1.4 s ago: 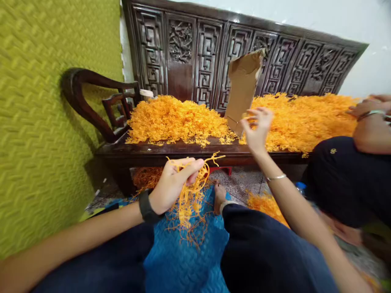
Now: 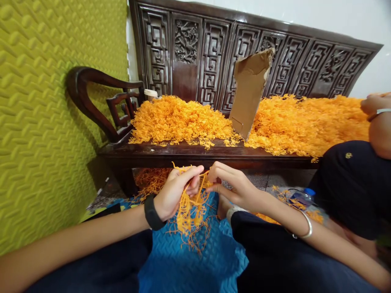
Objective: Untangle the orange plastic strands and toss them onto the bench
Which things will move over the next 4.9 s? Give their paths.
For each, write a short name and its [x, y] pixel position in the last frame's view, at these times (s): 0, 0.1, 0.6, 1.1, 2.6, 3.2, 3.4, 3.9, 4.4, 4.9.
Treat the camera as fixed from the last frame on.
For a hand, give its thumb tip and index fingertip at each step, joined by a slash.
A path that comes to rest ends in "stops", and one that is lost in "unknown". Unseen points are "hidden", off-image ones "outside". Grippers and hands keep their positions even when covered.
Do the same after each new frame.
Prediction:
tangled bunch of orange plastic strands: [191, 203] [192, 204] [196, 204] [204, 203] [187, 191] [176, 203] [176, 208] [176, 208] [169, 188] [187, 180]
small orange plastic sprig: hidden hidden [231, 156] [263, 121] hidden hidden hidden hidden hidden hidden
small orange plastic sprig: hidden hidden hidden hidden [202, 153] [220, 147] [224, 150] hidden hidden hidden
left hand: [203, 167]/[191, 190] [204, 170]/[191, 191] [214, 172]/[197, 192] [217, 167]/[201, 188] [203, 168]/[195, 182] [196, 182]/[192, 195] [198, 188]/[193, 202] [198, 189]/[183, 203] [174, 146]/[181, 167] [188, 156]/[199, 151]
right hand: [209, 187]/[214, 190] [216, 183]/[221, 186] [231, 153]/[236, 155] [266, 119]/[267, 132] [203, 152]/[209, 154] [224, 147]/[226, 146] [227, 151]/[229, 150] [223, 123]/[225, 117] [213, 163]/[207, 167] [206, 187]/[205, 179]

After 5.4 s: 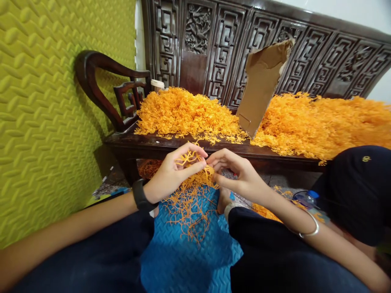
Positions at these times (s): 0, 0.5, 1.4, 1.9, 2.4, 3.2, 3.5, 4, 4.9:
tangled bunch of orange plastic strands: [195, 169] [194, 171] [197, 194] [188, 204] [190, 176] [190, 170] [189, 171] [193, 181] [194, 198]
left hand: [207, 164]/[206, 159] [206, 167]/[210, 167] [198, 154]/[191, 174] [213, 184]/[195, 207] [197, 150]/[203, 154] [198, 154]/[195, 145] [210, 184]/[200, 154] [206, 187]/[204, 189] [207, 193]/[205, 197]
right hand: [213, 178]/[208, 167] [204, 181]/[203, 177] [212, 178]/[217, 182] [240, 214]/[249, 226] [229, 132]/[232, 113] [217, 173]/[218, 170] [204, 200]/[205, 190] [210, 179]/[210, 179] [276, 137]/[283, 137]

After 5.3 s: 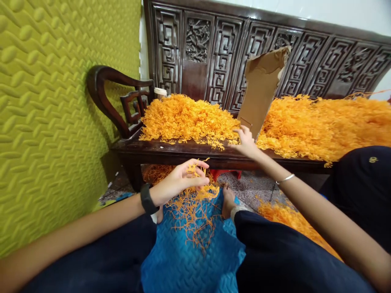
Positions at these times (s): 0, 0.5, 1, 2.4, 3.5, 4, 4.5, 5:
tangled bunch of orange plastic strands: [203, 184] [200, 176] [197, 187] [197, 195] [190, 181] [197, 174] [201, 178] [205, 184]
left hand: [209, 181]/[209, 168] [204, 192]/[207, 157] [207, 180]/[209, 153] [209, 183]/[202, 165] [203, 172]/[194, 174] [194, 152]/[198, 161] [205, 169]/[205, 170] [212, 183]/[210, 184]
right hand: [226, 144]/[232, 133] [205, 178]/[202, 159] [219, 164]/[217, 156] [218, 164]/[221, 165] [291, 131]/[298, 136] [226, 143]/[231, 124] [205, 168]/[208, 166] [211, 181]/[214, 176]

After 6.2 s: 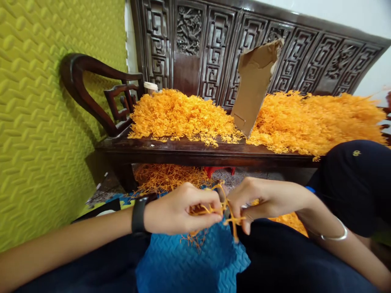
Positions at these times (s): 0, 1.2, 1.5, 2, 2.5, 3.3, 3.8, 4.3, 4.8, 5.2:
tangled bunch of orange plastic strands: [208, 213] [196, 171] [196, 187] [190, 179] [191, 181] [193, 179] [187, 184] [182, 179] [182, 175] [186, 171]
left hand: [220, 217]/[215, 224] [206, 180]/[195, 142] [215, 192]/[208, 177] [203, 179]/[200, 171] [204, 180]/[193, 183] [199, 174]/[192, 179] [194, 159]/[184, 163] [186, 158]/[177, 164] [177, 154]/[178, 151] [186, 170]/[182, 146]
right hand: [243, 228]/[249, 237] [205, 176]/[210, 172] [208, 177]/[214, 172] [216, 165]/[223, 162] [209, 175]/[205, 163] [207, 169]/[214, 172] [200, 146]/[203, 151] [226, 124]/[224, 127] [230, 135]/[229, 136] [220, 129]/[220, 133]

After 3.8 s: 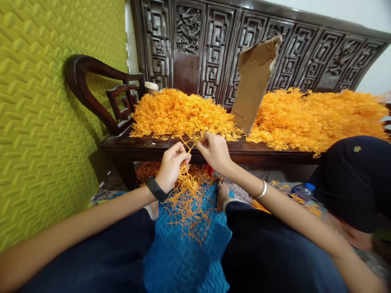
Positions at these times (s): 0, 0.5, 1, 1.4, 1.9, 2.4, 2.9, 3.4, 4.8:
tangled bunch of orange plastic strands: [186, 179] [182, 174] [182, 171] [186, 166] [185, 171] [185, 182] [187, 209] [198, 221] [227, 249]
left hand: [193, 155]/[184, 159] [185, 154]/[177, 160] [177, 150]/[178, 148] [185, 166]/[182, 143] [190, 171]/[189, 150] [200, 175]/[197, 173] [204, 201]/[199, 200] [215, 210]/[209, 213] [245, 245]/[230, 246]
right hand: [200, 142]/[202, 147] [225, 121]/[223, 125] [229, 133]/[228, 134] [219, 126]/[219, 130] [188, 168]/[187, 167] [204, 163]/[194, 162] [199, 196]/[201, 191] [225, 209]/[225, 207] [273, 253]/[266, 240]

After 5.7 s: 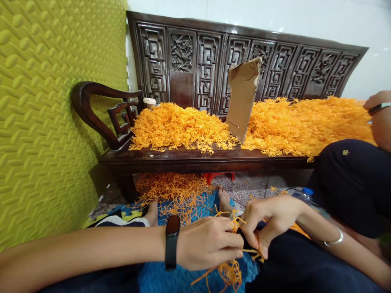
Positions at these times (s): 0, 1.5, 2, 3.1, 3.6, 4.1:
tangled bunch of orange plastic strands: [229, 262] [192, 198] [188, 191] [179, 184] [184, 177] [203, 173]
left hand: [244, 259]/[231, 259] [201, 193]/[205, 191] [193, 187]/[196, 187] [175, 162]/[181, 155] [187, 170]/[191, 156] [184, 172]/[196, 167]
right hand: [279, 265]/[268, 256] [218, 159]/[218, 158] [216, 195]/[216, 192] [218, 119]/[221, 110] [205, 149]/[200, 152] [207, 167]/[207, 168]

